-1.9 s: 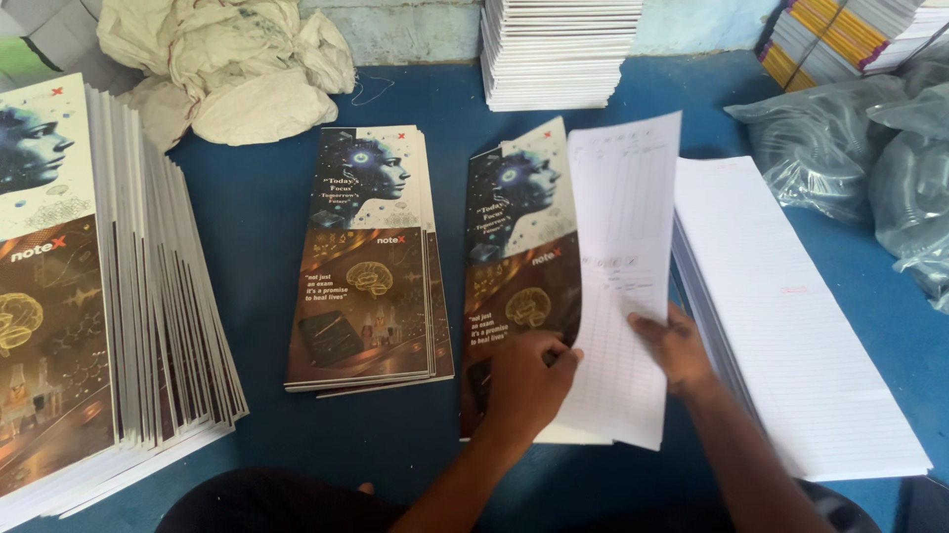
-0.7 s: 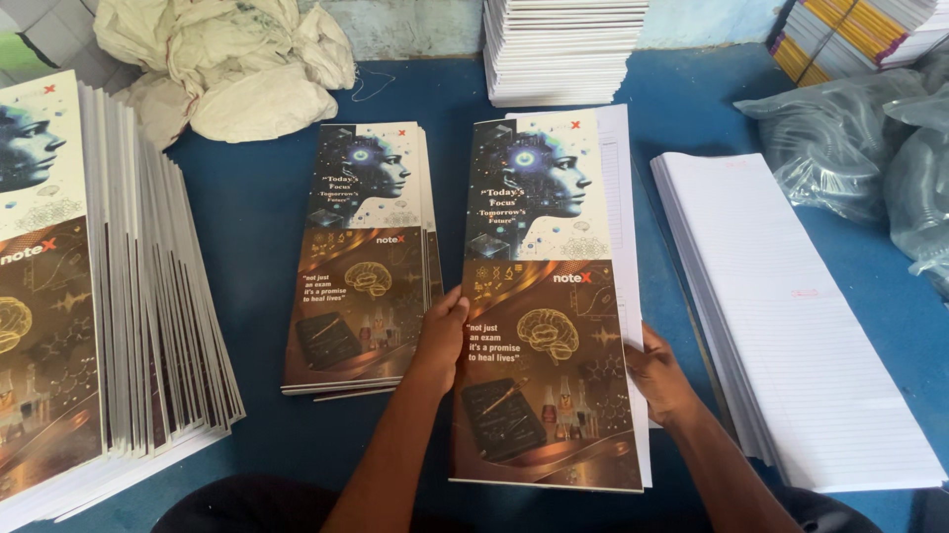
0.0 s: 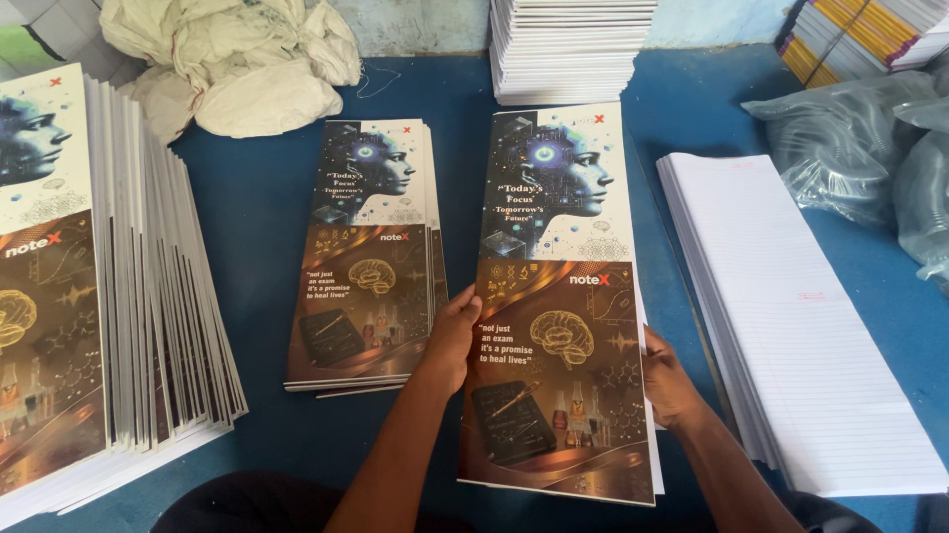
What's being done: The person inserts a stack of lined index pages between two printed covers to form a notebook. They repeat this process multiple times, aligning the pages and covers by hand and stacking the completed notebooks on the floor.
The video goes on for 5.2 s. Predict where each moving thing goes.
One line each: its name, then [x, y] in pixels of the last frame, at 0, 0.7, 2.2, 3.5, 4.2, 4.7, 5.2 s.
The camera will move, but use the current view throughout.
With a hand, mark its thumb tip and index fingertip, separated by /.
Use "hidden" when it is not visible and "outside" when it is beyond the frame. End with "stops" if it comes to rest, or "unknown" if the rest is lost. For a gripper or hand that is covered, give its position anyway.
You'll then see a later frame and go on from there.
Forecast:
printed noteX notebook cover: [558, 289] [566, 285] [561, 314] [483, 238] [193, 194] [44, 248] [59, 277]
left hand: [477, 297]/[486, 284] [489, 297]/[497, 283] [515, 328]/[502, 306] [421, 269]/[404, 224] [75, 263]/[62, 201] outside outside
right hand: [621, 340]/[606, 324] [613, 370]/[628, 341] [624, 339]/[612, 342] [523, 291]/[535, 266] [238, 250]/[240, 213] [95, 314]/[101, 267] [100, 335]/[123, 293]

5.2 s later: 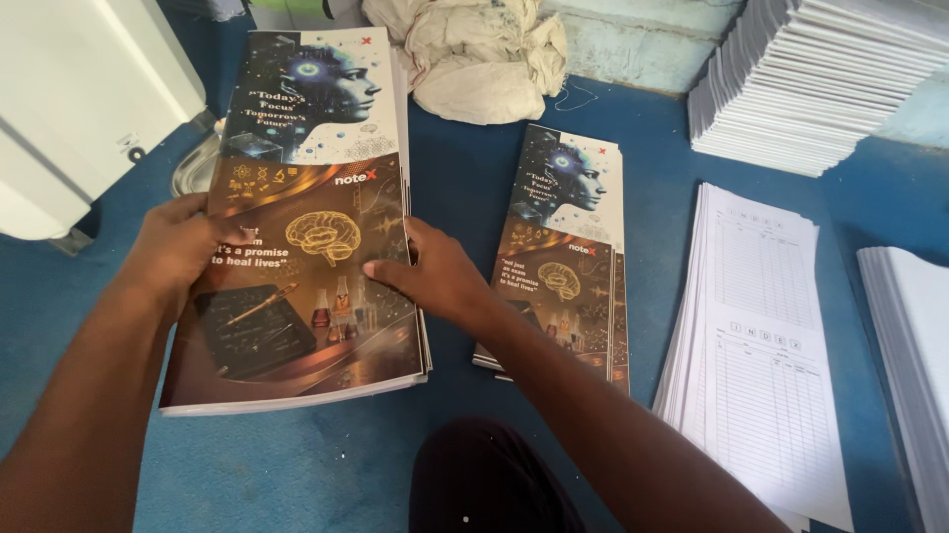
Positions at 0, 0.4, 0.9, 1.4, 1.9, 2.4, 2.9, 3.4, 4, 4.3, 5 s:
left hand: [244, 236]/[243, 210] [252, 235]/[253, 218] [256, 230]/[228, 213] [411, 174]/[414, 121] [672, 265]/[659, 228] [730, 385]/[729, 350] [720, 490]/[717, 429] [695, 501]/[708, 447] [690, 443]/[684, 447] [698, 433]/[692, 437] [732, 453]/[729, 415]
right hand: [371, 268]/[381, 237] [371, 274]/[388, 232] [415, 256]/[420, 246] [616, 281]/[602, 265] [754, 377]/[753, 361] [821, 444]/[823, 437] [794, 468]/[820, 467] [797, 467]/[817, 466] [804, 456]/[810, 467] [819, 459]/[801, 477] [789, 461]/[793, 427]

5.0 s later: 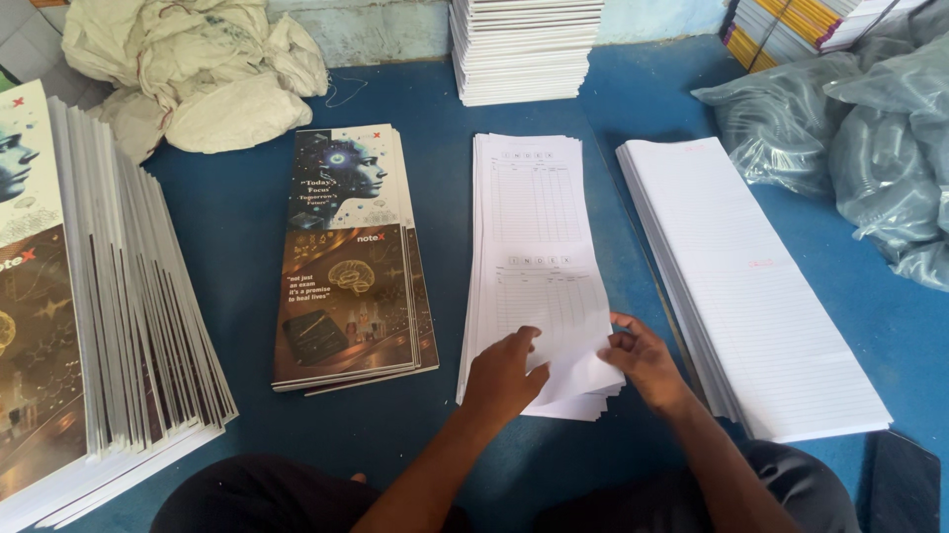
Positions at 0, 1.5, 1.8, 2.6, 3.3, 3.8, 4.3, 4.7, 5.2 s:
folded white index sheet: [543, 266] [518, 267] [517, 271] [521, 272] stops
folded section of lined pages: [749, 275] [749, 275] [749, 275] [749, 275] [722, 272] [721, 274] [714, 275] [725, 270] [722, 232]
left hand: [546, 367]/[537, 335] [413, 340]/[403, 341] [410, 358]/[393, 355] [438, 336]/[404, 308] [417, 336]/[374, 312] [406, 328]/[376, 312] [406, 327]/[386, 306] [411, 327]/[392, 306] [411, 322]/[404, 310]
right hand: [600, 352]/[603, 320] [631, 354]/[634, 354] [626, 360]/[639, 358] [699, 332]/[723, 312] [667, 309]/[693, 309] [710, 303]/[783, 308] [723, 303]/[776, 309] [763, 281]/[768, 284] [764, 231]/[765, 222]

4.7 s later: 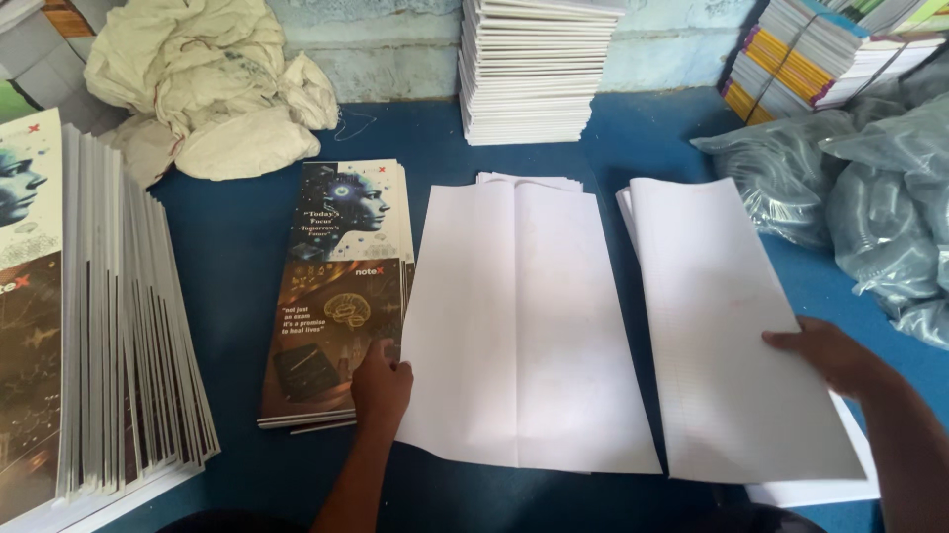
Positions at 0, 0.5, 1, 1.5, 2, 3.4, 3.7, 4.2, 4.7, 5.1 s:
folded white index sheet: [519, 318] [520, 320] [507, 321] [494, 323] [502, 328] [556, 316] [556, 313] stops
folded section of lined pages: [727, 318] [723, 281] [655, 279] [588, 307] [577, 317] hidden hidden hidden hidden hidden
left hand: [407, 365]/[389, 342] [408, 360]/[401, 346] [419, 338]/[434, 328] [451, 342]/[464, 323] [506, 357]/[510, 332] [478, 296]/[492, 297] [479, 294]/[489, 299] [475, 288]/[487, 293] stops
right hand: [765, 331]/[770, 334] [766, 283]/[766, 273] [690, 286]/[700, 271] [623, 320]/[635, 307] [608, 330]/[615, 317] [611, 335]/[595, 326] [609, 334]/[591, 329] [597, 344]/[590, 324] stops

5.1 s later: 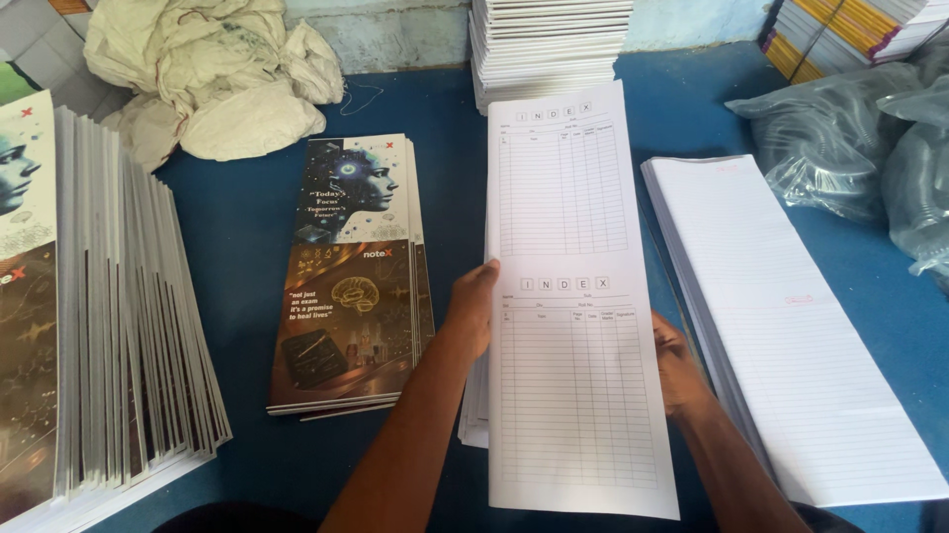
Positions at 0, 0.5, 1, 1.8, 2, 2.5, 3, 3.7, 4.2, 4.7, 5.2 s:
folded white index sheet: [572, 287] [571, 281] [575, 282] [562, 302] [559, 317] [553, 318] [560, 326] [558, 315] [559, 322] [571, 311] [579, 309]
left hand: [493, 263]/[506, 269] [529, 269]/[526, 264] [530, 270]/[531, 263] [531, 284]/[529, 279] [524, 297]/[522, 295] [509, 361]/[490, 335] [515, 369]/[492, 327] [514, 366]/[488, 327] [484, 345]/[482, 356] [434, 347]/[378, 318] [421, 332]/[404, 333]
right hand: [621, 325]/[610, 310] [611, 326]/[602, 310] [648, 307]/[615, 302] [592, 339]/[597, 326] [587, 342]/[593, 334] [589, 342]/[595, 337] [590, 353]/[602, 347] [586, 343]/[596, 321] [595, 354]/[599, 334] [608, 348]/[607, 324] [615, 343]/[617, 324]

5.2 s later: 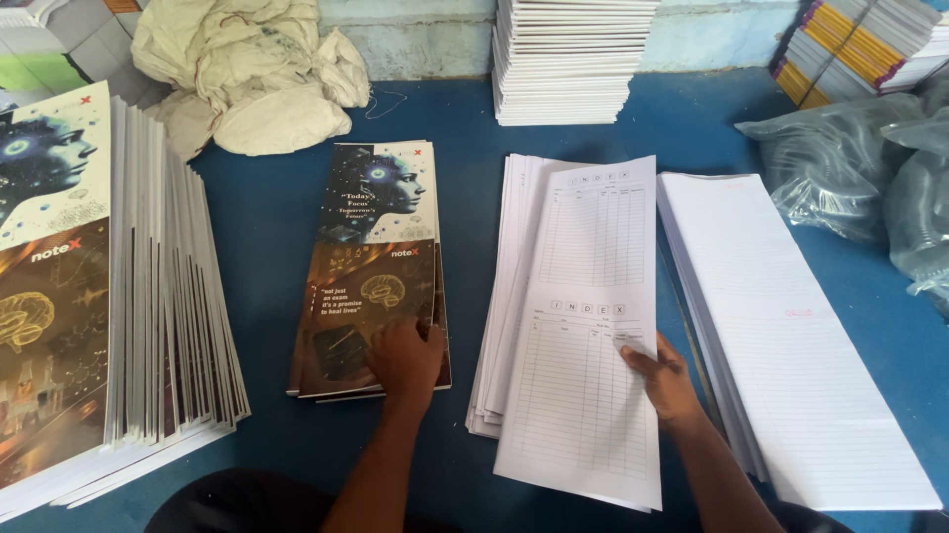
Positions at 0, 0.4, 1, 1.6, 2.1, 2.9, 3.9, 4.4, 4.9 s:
folded white index sheet: [587, 315] [590, 315] [596, 315] [641, 305] [660, 297] [605, 310] [616, 320] [614, 317] [625, 315]
printed noteX notebook cover: [372, 264] [386, 259] [453, 277] [473, 300] [474, 300] [498, 299] [535, 324] [523, 323] [547, 321]
left hand: [434, 329]/[417, 329] [432, 299]/[420, 300] [494, 332]/[492, 333] [521, 366]/[517, 374] [527, 369]/[522, 378] [559, 386]/[547, 388] [484, 333]/[463, 319] [461, 334]/[455, 323] [472, 326]/[480, 305]
right hand: [621, 350]/[624, 332] [623, 348]/[627, 328] [628, 345]/[632, 325] [674, 343]/[683, 318] [694, 337]/[702, 309] [626, 340]/[631, 315] [614, 349]/[614, 328] [608, 351]/[606, 327] [609, 354]/[605, 324]

